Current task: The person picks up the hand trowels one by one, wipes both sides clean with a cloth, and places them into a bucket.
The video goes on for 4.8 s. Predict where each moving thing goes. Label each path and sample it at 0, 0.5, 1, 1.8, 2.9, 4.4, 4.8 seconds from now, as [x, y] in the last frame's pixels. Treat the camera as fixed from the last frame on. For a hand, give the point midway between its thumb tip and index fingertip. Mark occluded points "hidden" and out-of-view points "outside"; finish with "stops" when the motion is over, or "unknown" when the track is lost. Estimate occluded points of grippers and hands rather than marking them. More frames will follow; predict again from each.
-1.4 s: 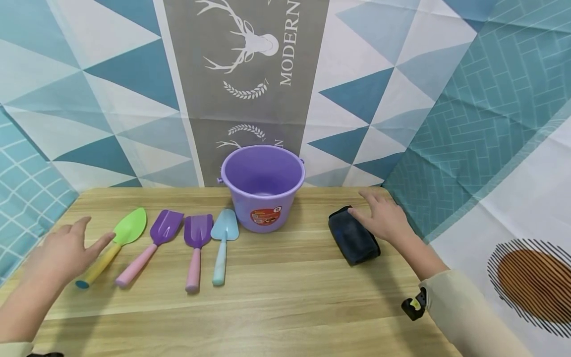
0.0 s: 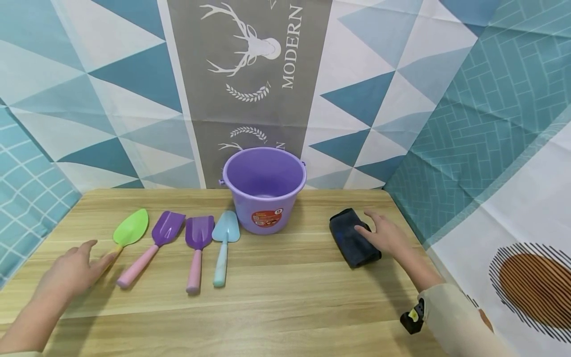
left hand: [92, 248] [95, 253] [96, 257] stops
right hand: [358, 220] [360, 224] [360, 230] [359, 233] [354, 240] [348, 239] [349, 232]

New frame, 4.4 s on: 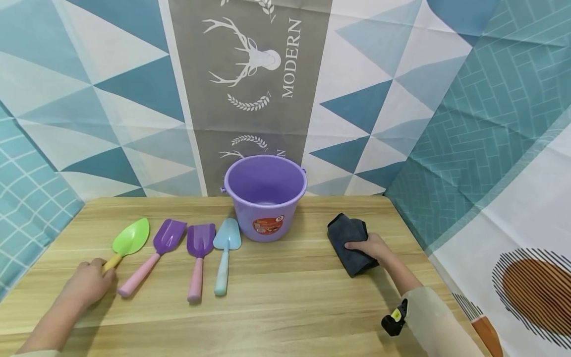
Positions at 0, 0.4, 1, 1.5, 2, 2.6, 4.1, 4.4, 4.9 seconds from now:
green trowel with yellow handle: hidden hidden [119, 251] [137, 250] [152, 252] [179, 254] [225, 264] [233, 265] [248, 266]
dark gray folded cloth: [352, 244] [352, 240] [356, 236] [355, 234] [357, 229] [356, 226] [346, 221] [342, 220] [335, 220]
right hand: [350, 245] [350, 238] [357, 223] [357, 222] [361, 219] [362, 217] [346, 216] [341, 216] [333, 215]

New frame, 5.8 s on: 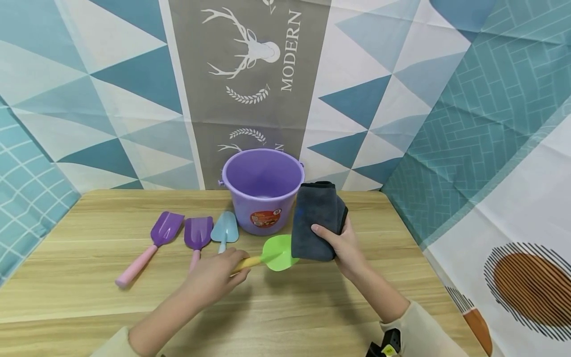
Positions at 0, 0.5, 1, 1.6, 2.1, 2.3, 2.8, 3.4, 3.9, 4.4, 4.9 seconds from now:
dark gray folded cloth: [318, 221] [310, 226] [307, 231] [304, 240] [301, 240] [301, 241] [303, 246] [307, 246] [316, 244] [302, 243] [306, 240]
right hand: [317, 218] [311, 225] [314, 221] [298, 245] [290, 269] [292, 264] [290, 266] [287, 250] [298, 246] [278, 242] [283, 244]

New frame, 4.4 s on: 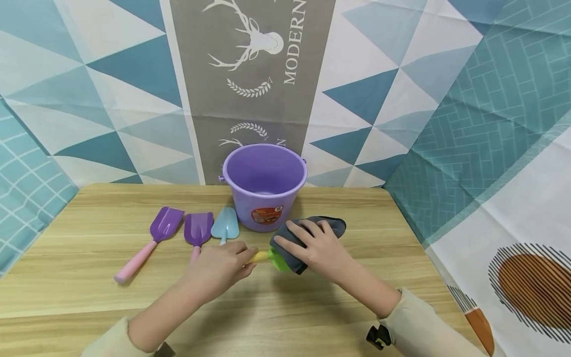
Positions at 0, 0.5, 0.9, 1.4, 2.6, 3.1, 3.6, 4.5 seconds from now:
green trowel with yellow handle: [271, 255] [269, 250] [263, 247] [264, 247] [262, 246] [266, 246] [259, 244] [265, 246]
dark gray folded cloth: [304, 242] [308, 239] [319, 240] [314, 238] [312, 237] [307, 236] [322, 234] [310, 246]
left hand: [249, 261] [245, 257] [237, 255] stops
right hand: [280, 241] [285, 243] [296, 239] [291, 237] [290, 236] [282, 235] [299, 235] [283, 248]

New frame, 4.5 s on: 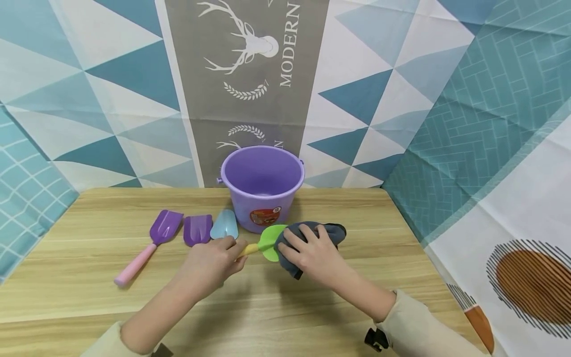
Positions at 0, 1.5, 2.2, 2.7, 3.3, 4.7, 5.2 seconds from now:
green trowel with yellow handle: [262, 246] [252, 245] [260, 249] [258, 247] [249, 244] [264, 227] [272, 236]
dark gray folded cloth: [307, 246] [311, 243] [298, 241] [302, 236] [314, 230] [287, 250] [312, 220]
left hand: [237, 254] [226, 253] [233, 258] [232, 254] [223, 252] [242, 247] [248, 254]
right hand: [280, 248] [289, 245] [270, 240] [276, 234] [300, 222] [284, 235] [309, 206]

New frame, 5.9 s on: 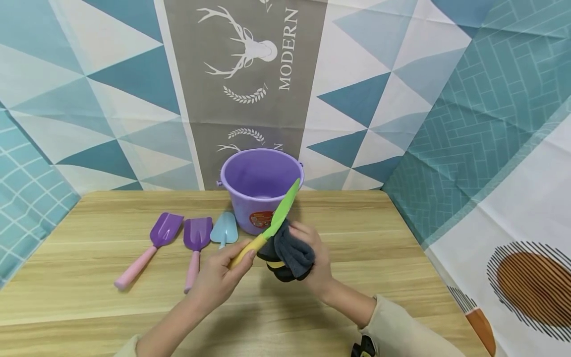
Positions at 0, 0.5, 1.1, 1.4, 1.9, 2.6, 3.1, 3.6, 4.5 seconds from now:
green trowel with yellow handle: [270, 230] [271, 235] [272, 236] [269, 234] [276, 243] [271, 236] [275, 242] [271, 239] [263, 230]
dark gray folded cloth: [287, 251] [314, 223] [296, 241] [292, 249] [311, 222] [290, 249] [307, 223] [289, 244] [304, 221]
left hand: [248, 250] [248, 256] [251, 256] [246, 256] [250, 263] [247, 257] [249, 262] [246, 259] [243, 252]
right hand: [282, 241] [311, 215] [294, 232] [287, 236] [308, 208] [284, 227] [305, 206] [283, 224] [300, 209]

